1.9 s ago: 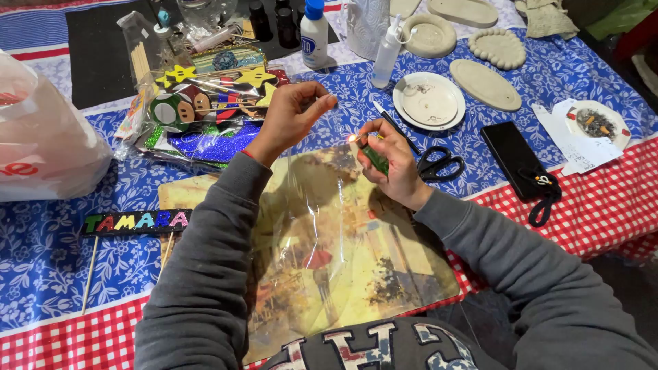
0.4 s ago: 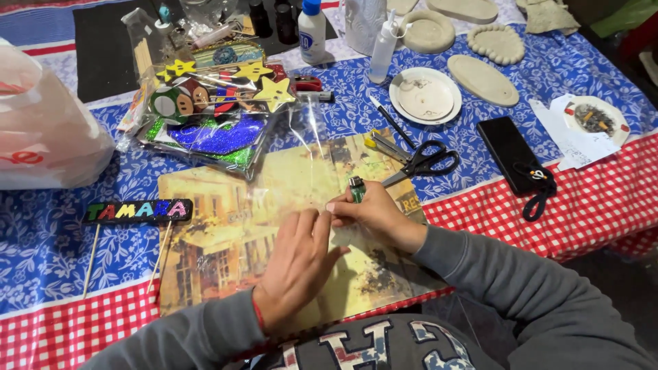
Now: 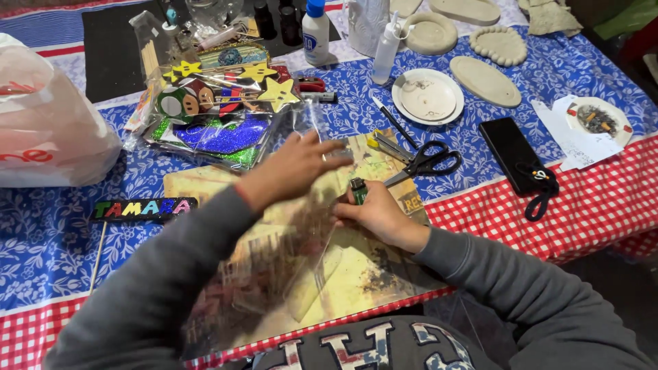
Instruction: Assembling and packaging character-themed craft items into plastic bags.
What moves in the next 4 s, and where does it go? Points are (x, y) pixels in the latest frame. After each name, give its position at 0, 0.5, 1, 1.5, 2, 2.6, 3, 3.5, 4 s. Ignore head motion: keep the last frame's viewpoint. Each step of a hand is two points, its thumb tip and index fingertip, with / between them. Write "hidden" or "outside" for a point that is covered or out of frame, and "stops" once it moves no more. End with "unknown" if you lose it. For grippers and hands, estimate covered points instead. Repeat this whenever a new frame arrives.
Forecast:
green lighter: (360, 193) (358, 242) (361, 294) (369, 201) (371, 197) (373, 193) (362, 169) (370, 202) (364, 172)
clear cellophane bag: (290, 221) (298, 239) stops
left hand: (317, 169)/(351, 160) (328, 165)/(326, 159) (331, 162)/(332, 164) (331, 163)/(330, 161) (329, 158)/(331, 157) (328, 153)/(331, 150) stops
right hand: (335, 208)/(347, 207) (334, 253)/(344, 245) (346, 318)/(342, 297) (344, 206)/(347, 211) (349, 211)/(347, 212) (366, 183)/(362, 181) (358, 156)/(353, 156) (360, 193)/(359, 193) (359, 159)/(353, 159)

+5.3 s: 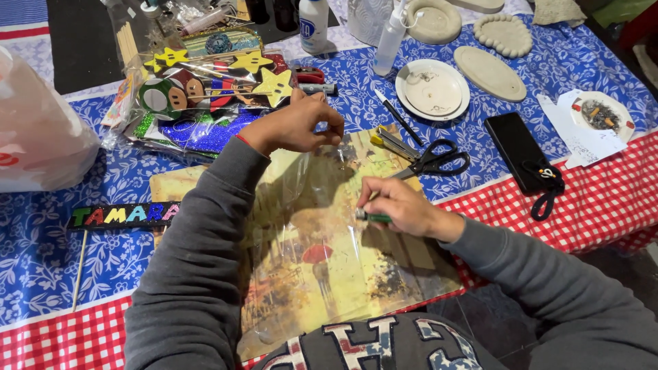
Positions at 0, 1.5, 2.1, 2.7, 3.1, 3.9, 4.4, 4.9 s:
green lighter: (375, 217) (379, 226) (390, 220) (371, 229) (364, 233) (357, 209) (374, 233) (371, 226)
clear cellophane bag: (301, 239) (301, 240) (301, 240) (301, 234) (294, 215) (294, 226) (302, 234) (300, 235)
left hand: (334, 144)/(335, 142) (330, 141)/(330, 140) (326, 135)/(327, 137) (340, 359)/(314, 361) (294, 298)/(305, 288) (300, 292)/(303, 259) (318, 279)/(313, 241) (325, 280)/(318, 244)
right hand: (369, 206)/(364, 207) (372, 214)/(367, 217) (359, 237)/(376, 232) (331, 236)/(354, 234) (326, 230)/(350, 231) (326, 212)/(346, 211) (350, 234)/(359, 239) (353, 226)/(358, 232)

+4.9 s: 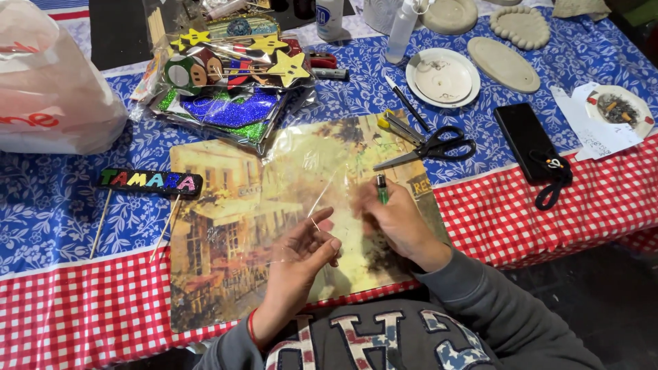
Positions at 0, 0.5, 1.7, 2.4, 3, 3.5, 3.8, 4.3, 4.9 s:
green lighter: (382, 192) (386, 237) (374, 250) (365, 269) (367, 285) (420, 186) (427, 187) stops
clear cellophane bag: (314, 200) (313, 202) (313, 203) (313, 203) (312, 202) (293, 215) (296, 231) (267, 251) (292, 241)
TAMARA name topper on sticks: (150, 181) (150, 181) (150, 181) (150, 181) (150, 181) (150, 181) (150, 181) (154, 180) (100, 164)
left hand: (335, 243)/(330, 211) (335, 243)/(329, 207) (335, 247)/(330, 209) (334, 245)/(329, 208) (332, 246)/(326, 210) (295, 294)/(293, 260) (260, 310)/(256, 266) (136, 199)/(142, 173) (96, 183)/(93, 149)
right hand: (364, 194)/(370, 201) (380, 219)/(373, 219) (366, 236)/(363, 237) (358, 254)/(356, 255) (359, 264)/(358, 262) (408, 184)/(411, 172) (353, 204)/(349, 186) (354, 223)/(347, 206) (383, 226)/(379, 214)

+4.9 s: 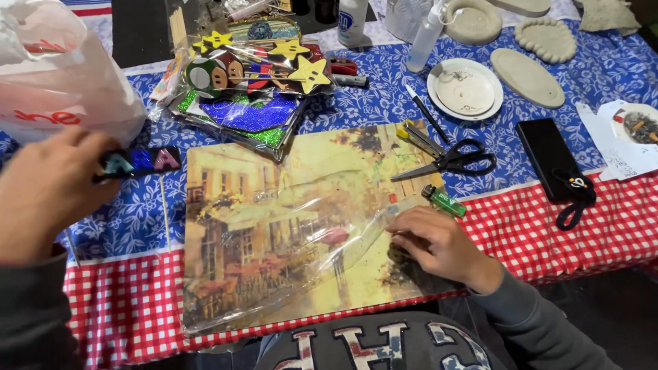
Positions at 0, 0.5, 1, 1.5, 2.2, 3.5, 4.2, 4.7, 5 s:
clear cellophane bag: (303, 252) (295, 259) (296, 256) (287, 254) (287, 254) (132, 157) (240, 221) (284, 254) (285, 253)
TAMARA name topper on sticks: (118, 163) (318, 189) (315, 183) (313, 186) (308, 187) (366, 153) (387, 188) stops
left hand: (113, 183)/(112, 149) (322, 203)/(311, 184) (322, 197)/(310, 176) (258, 189)/(240, 175) (189, 251)/(160, 233) (59, 89)/(74, 84) (328, 153)/(325, 138) (312, 177)/(313, 166) (323, 183)/(317, 176)
right hand: (396, 239)/(392, 227) (388, 247)/(380, 231) (390, 252)/(386, 238) (421, 205)/(416, 197) (320, 175)/(317, 167) (358, 133)/(357, 121) (340, 193)/(352, 95) (356, 225)/(361, 217) (364, 245)/(373, 241)

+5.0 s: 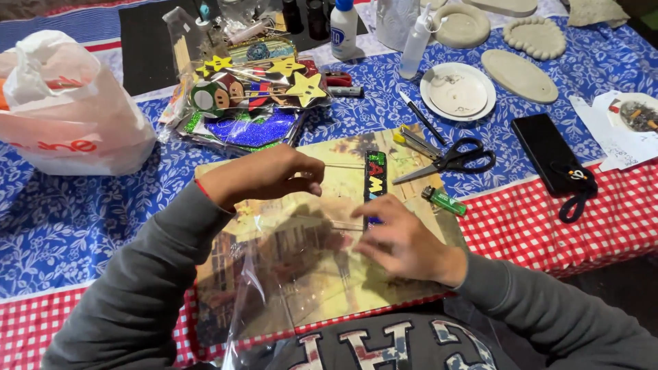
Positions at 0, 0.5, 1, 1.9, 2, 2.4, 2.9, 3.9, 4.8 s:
clear cellophane bag: (283, 262) (278, 268) (287, 270) (274, 267) (271, 268) (280, 264) stops
TAMARA name topper on sticks: (375, 189) (375, 189) (375, 189) (375, 205) (380, 198) (403, 149) (384, 184) (386, 194) (395, 189)
left hand: (315, 192)/(308, 185) (316, 203)/(311, 198) (315, 206)/(311, 207) (284, 193)/(289, 193) (283, 194)/(285, 193) (301, 189)/(314, 186) (308, 190)/(314, 186) (314, 184)/(313, 179) (308, 175)/(306, 164)
right hand: (358, 250)/(367, 246) (345, 226)/(337, 230) (341, 203)/(339, 207) (373, 188)/(374, 159) (379, 177)/(381, 162) (449, 129)/(453, 121) (422, 171)/(429, 161) (419, 190)/(430, 173) (414, 167)/(408, 148)

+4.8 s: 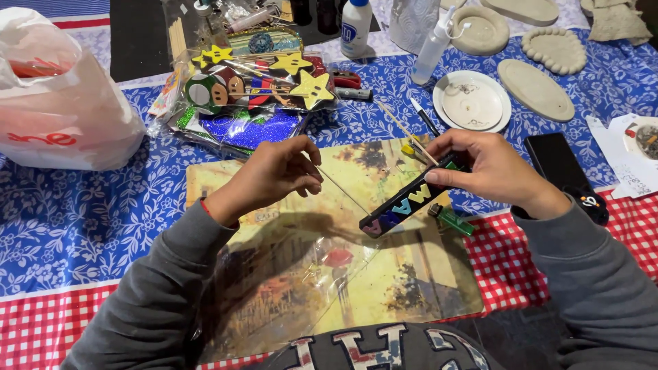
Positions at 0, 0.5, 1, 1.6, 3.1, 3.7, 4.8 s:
TAMARA name topper on sticks: (409, 200) (409, 200) (407, 207) (402, 231) (402, 257) stops
left hand: (318, 179)/(316, 167) (319, 170)/(323, 163) (321, 173)/(324, 168) (326, 176)/(329, 171) (329, 197)/(328, 198) (331, 205)/(330, 199) (329, 208)/(332, 207)
right hand: (430, 178)/(424, 157) (432, 181)/(426, 161) (424, 188)/(415, 162) (419, 213)/(410, 191) (336, 216)/(336, 209) (339, 218)/(339, 217) (342, 215)/(331, 210)

